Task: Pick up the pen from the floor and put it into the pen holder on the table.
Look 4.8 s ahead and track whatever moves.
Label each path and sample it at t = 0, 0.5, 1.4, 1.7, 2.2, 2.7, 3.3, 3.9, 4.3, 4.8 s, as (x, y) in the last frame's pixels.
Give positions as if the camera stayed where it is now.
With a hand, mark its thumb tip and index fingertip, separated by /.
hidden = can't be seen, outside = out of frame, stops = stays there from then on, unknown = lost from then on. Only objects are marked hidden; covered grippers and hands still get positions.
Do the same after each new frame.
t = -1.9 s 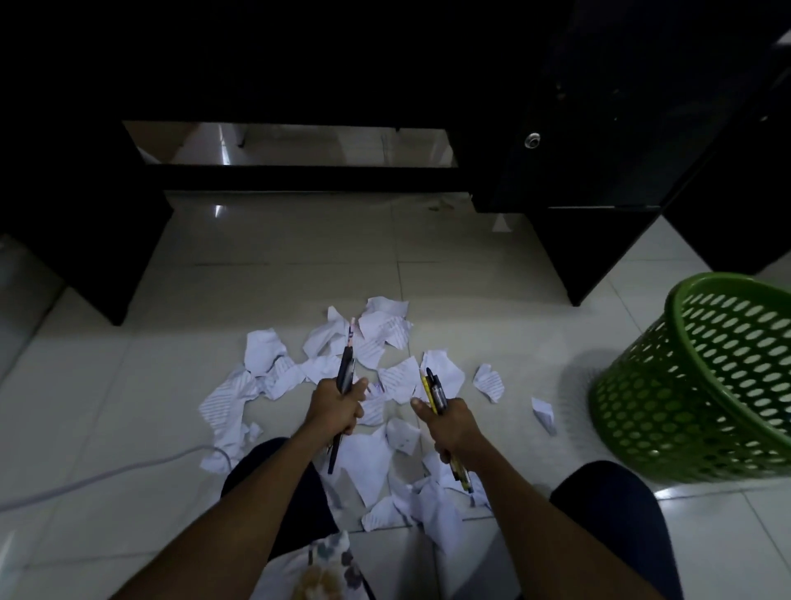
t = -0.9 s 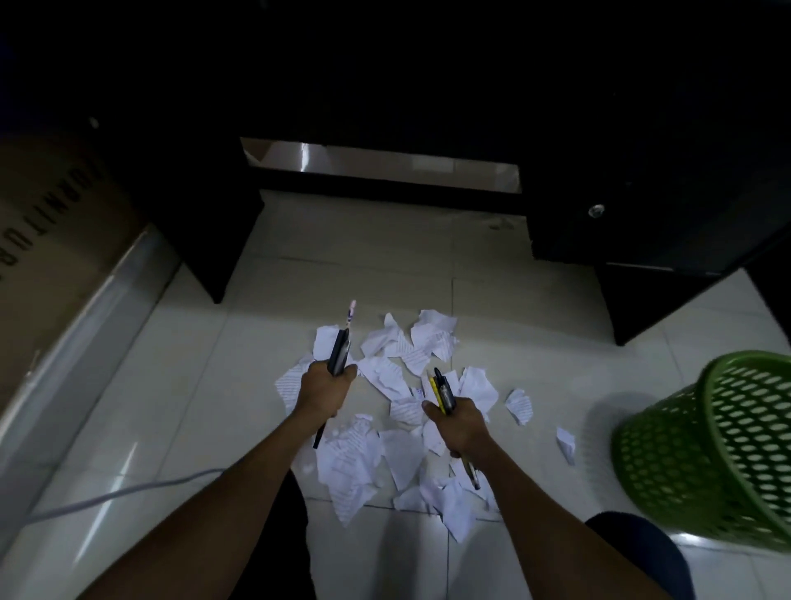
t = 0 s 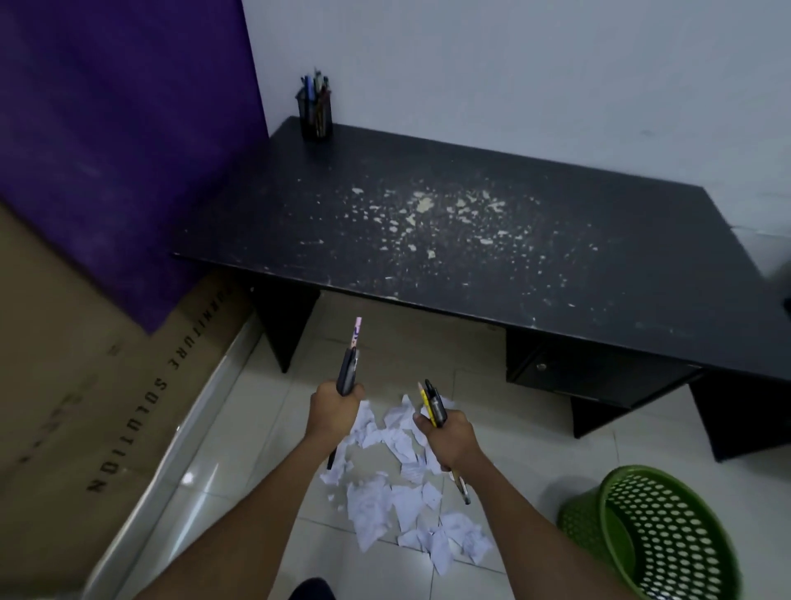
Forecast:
bunch of dark pens with a pink patterned pencil: (346, 381) (329, 298) (250, 101) (247, 67) (221, 30) (219, 10) (243, 4) (272, 30) (286, 54) (293, 67)
bunch of black pens with a yellow pencil: (439, 418) (441, 341) (378, 152) (379, 122) (340, 82) (344, 60) (349, 48) (328, 51) (317, 65) (320, 71)
left hand: (358, 389)/(349, 405) (348, 295)/(343, 320) (279, 103)/(270, 131) (274, 79)/(255, 92) (243, 36)/(235, 50) (237, 11)/(229, 22) outside/(255, 18) (285, 23)/(289, 41) (297, 47)/(305, 57) (304, 59)/(310, 74)
right hand: (415, 415)/(437, 434) (409, 331)/(436, 355) (346, 128)/(362, 155) (349, 95)/(369, 123) (313, 54)/(324, 78) (318, 41)/(323, 52) (328, 35)/(332, 41) (316, 28)/(318, 44) (303, 44)/(301, 56) (305, 48)/(307, 59)

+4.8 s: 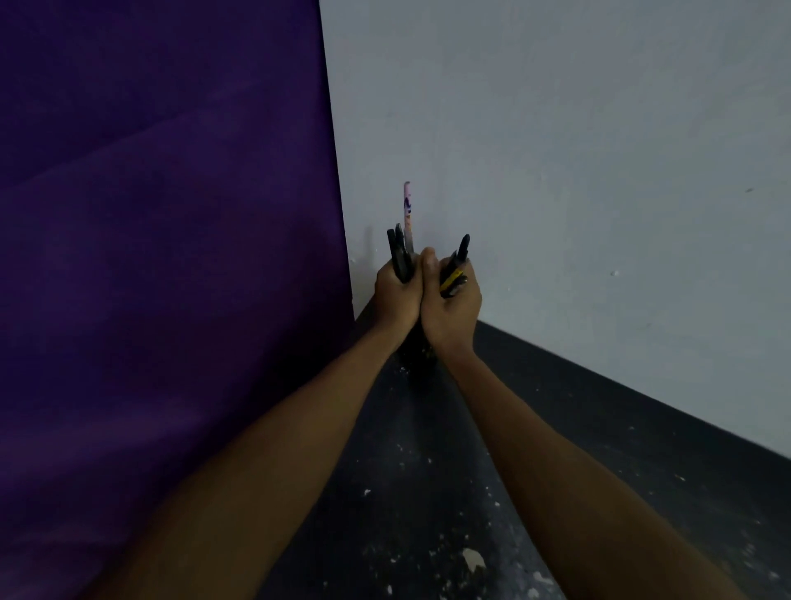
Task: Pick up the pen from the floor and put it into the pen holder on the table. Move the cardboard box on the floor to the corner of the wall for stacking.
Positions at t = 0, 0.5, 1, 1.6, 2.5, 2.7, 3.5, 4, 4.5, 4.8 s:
bunch of dark pens with a pink patterned pencil: (403, 262) (417, 270) (420, 289) (419, 294) hidden hidden hidden hidden hidden hidden
bunch of black pens with a yellow pencil: (451, 277) (460, 275) (438, 290) (434, 294) (443, 307) stops
left hand: (427, 255)/(431, 272) (443, 268)/(437, 258) (445, 289)/(417, 267) (454, 311)/(422, 276) (336, 498)/(327, 429) (304, 589)/(303, 493) outside unknown
right hand: (432, 257)/(432, 277) (451, 249)/(460, 245) (461, 250)/(441, 259) (434, 267)/(442, 248) (457, 459)/(488, 441) (443, 575)/(487, 536) outside unknown

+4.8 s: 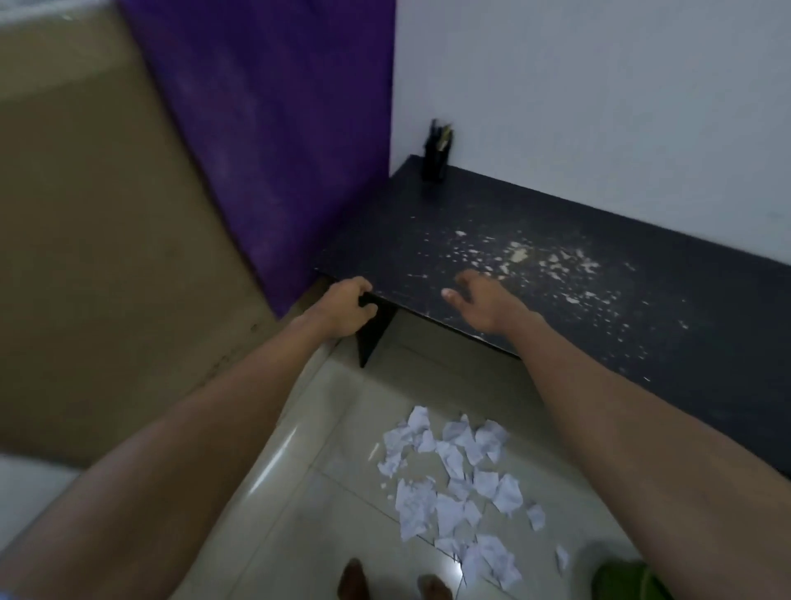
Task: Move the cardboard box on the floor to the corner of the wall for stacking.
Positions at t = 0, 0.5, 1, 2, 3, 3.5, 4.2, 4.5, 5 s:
left hand: (374, 305)/(370, 288) (181, 451)/(162, 436) outside unknown
right hand: (445, 291)/(461, 280) (253, 377)/(264, 352) outside unknown

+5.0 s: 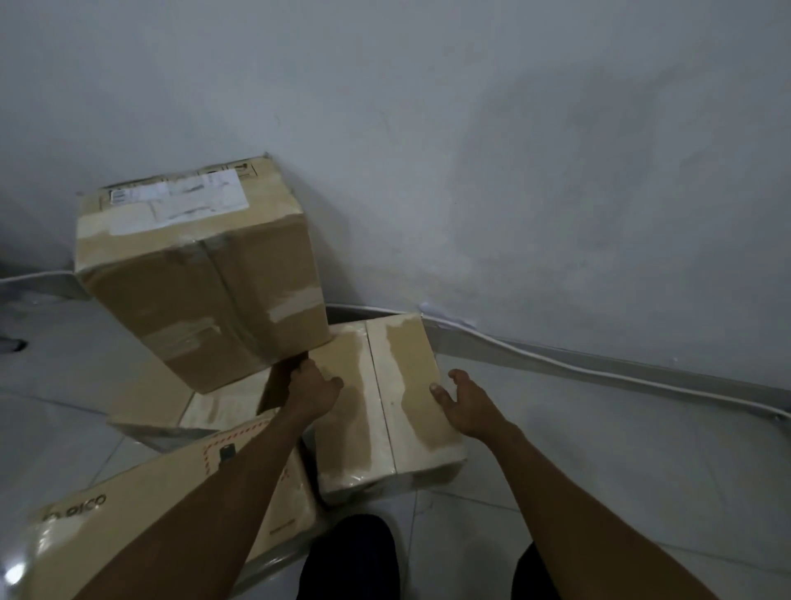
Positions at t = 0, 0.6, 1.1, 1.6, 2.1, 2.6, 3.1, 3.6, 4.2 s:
cardboard box with pale torn strips: (382, 403) (385, 415) (397, 416) (419, 401) (477, 372) (595, 315) (686, 295) outside outside
left hand: (340, 378)/(313, 365) (344, 377)/(323, 380) (351, 376)/(324, 378) (382, 358)/(355, 363) (438, 253)/(385, 274) outside/(478, 115) outside/(559, 48) outside outside
right hand: (431, 384)/(451, 371) (428, 368)/(435, 379) (442, 366)/(444, 380) (501, 354)/(497, 377) (668, 253)/(640, 311) outside outside unknown

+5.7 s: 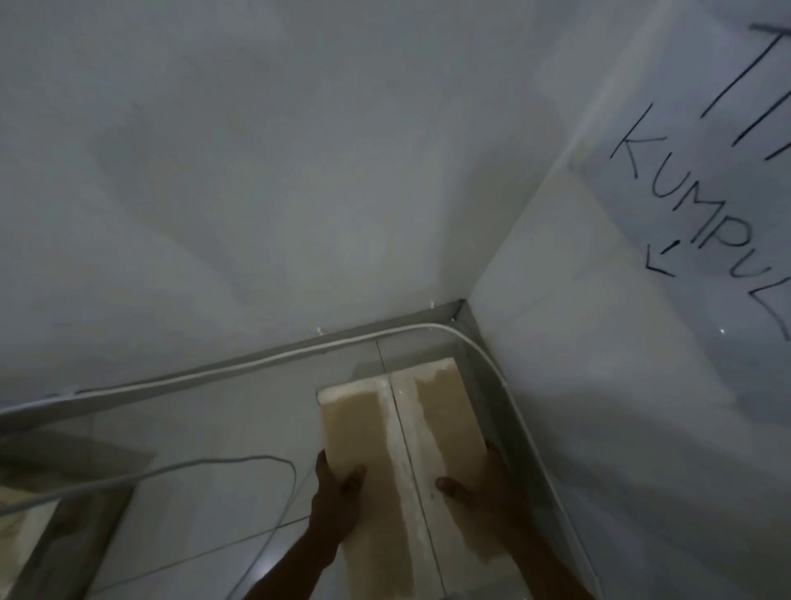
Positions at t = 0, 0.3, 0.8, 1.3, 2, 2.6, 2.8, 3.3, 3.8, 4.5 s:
cardboard box with pale torn strips: (414, 482) (416, 484) (436, 434) (431, 424) (436, 394) stops
left hand: (369, 461)/(333, 448) (370, 471)/(344, 452) (395, 414)/(371, 402) (393, 401)/(362, 390) (270, 419)/(223, 378) unknown
right hand: (430, 484)/(471, 443) (434, 488)/(487, 438) (455, 416)/(502, 387) (458, 414)/(500, 375) (403, 442)/(458, 376) unknown

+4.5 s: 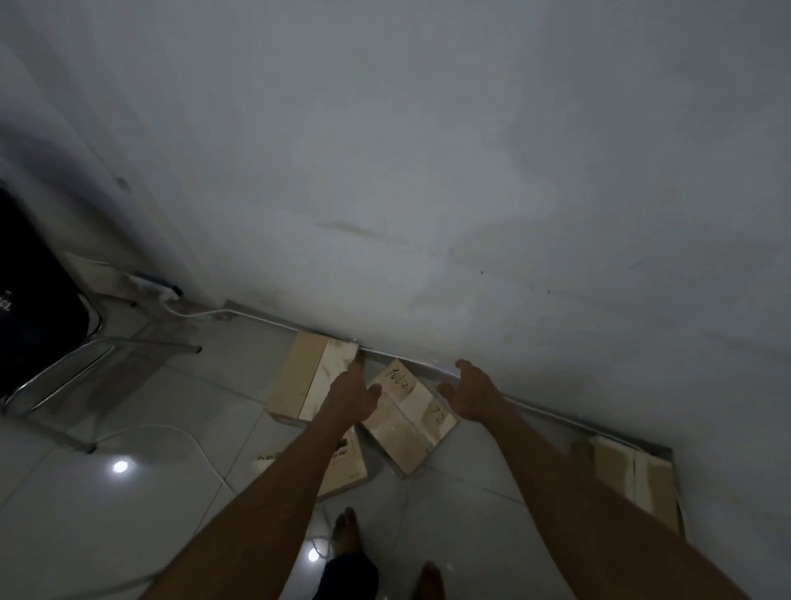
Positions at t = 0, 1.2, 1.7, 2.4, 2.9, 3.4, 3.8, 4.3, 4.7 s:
cardboard box with handwritten numbers and white label: (405, 416) (399, 419) (394, 424) (417, 430) (429, 421) (461, 390) (473, 350) (486, 364) (532, 399)
left hand: (380, 380)/(359, 360) (388, 401)/(377, 409) unknown
right hand: (436, 382)/(458, 362) (419, 393)/(435, 382) (415, 400)/(432, 392) (443, 407)/(457, 406) (467, 401)/(486, 402) (522, 369)/(540, 378) (544, 331)/(570, 347) (556, 349)/(595, 370) (635, 406)/(672, 431)

